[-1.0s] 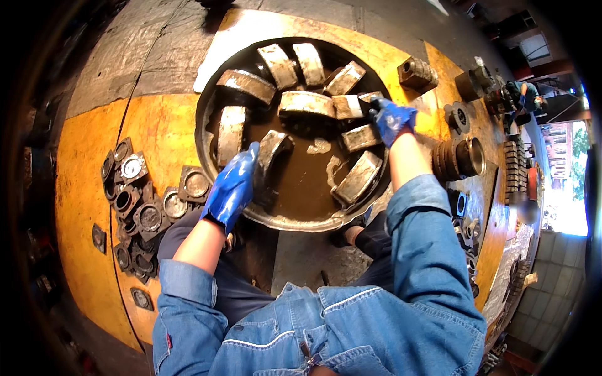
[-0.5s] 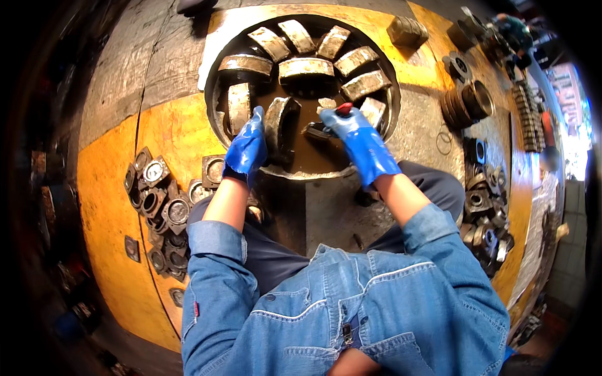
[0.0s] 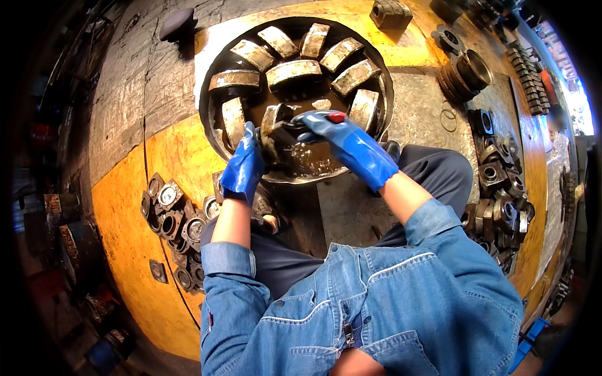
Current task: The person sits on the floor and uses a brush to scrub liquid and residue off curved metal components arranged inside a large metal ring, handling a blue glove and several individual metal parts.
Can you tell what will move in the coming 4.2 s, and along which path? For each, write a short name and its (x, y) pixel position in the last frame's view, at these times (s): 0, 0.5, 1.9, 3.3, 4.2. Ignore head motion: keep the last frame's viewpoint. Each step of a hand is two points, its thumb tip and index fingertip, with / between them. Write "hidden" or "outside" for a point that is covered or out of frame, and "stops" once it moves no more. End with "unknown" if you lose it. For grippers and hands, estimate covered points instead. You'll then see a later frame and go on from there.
red-handled scrub brush: (293, 127) (315, 104) (304, 100) (312, 152) (322, 142)
left hand: (253, 129)/(261, 128) (257, 138)/(256, 124) (256, 144)/(254, 122) (256, 141)/(254, 120) (245, 132)/(255, 133)
right hand: (305, 115)/(299, 117) (321, 93)/(318, 102) (305, 90)/(306, 104) (307, 142)/(307, 155) (314, 131)/(317, 143)

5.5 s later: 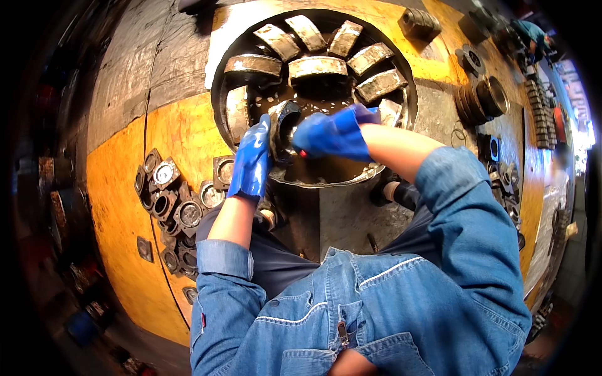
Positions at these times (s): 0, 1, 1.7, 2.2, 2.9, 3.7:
red-handled scrub brush: (297, 144) (302, 119) (308, 129) (302, 141) (297, 125) (307, 124)
left hand: (264, 136)/(269, 119) (272, 113)/(276, 122) (274, 119)/(277, 122) (272, 113)/(283, 122) (272, 114)/(283, 120) (269, 116)/(278, 120)
right hand: (310, 147)/(314, 145) (306, 128)/(300, 128) (325, 123)/(308, 121) (299, 142)/(295, 141) (300, 138)/(296, 127) (333, 123)/(313, 122)

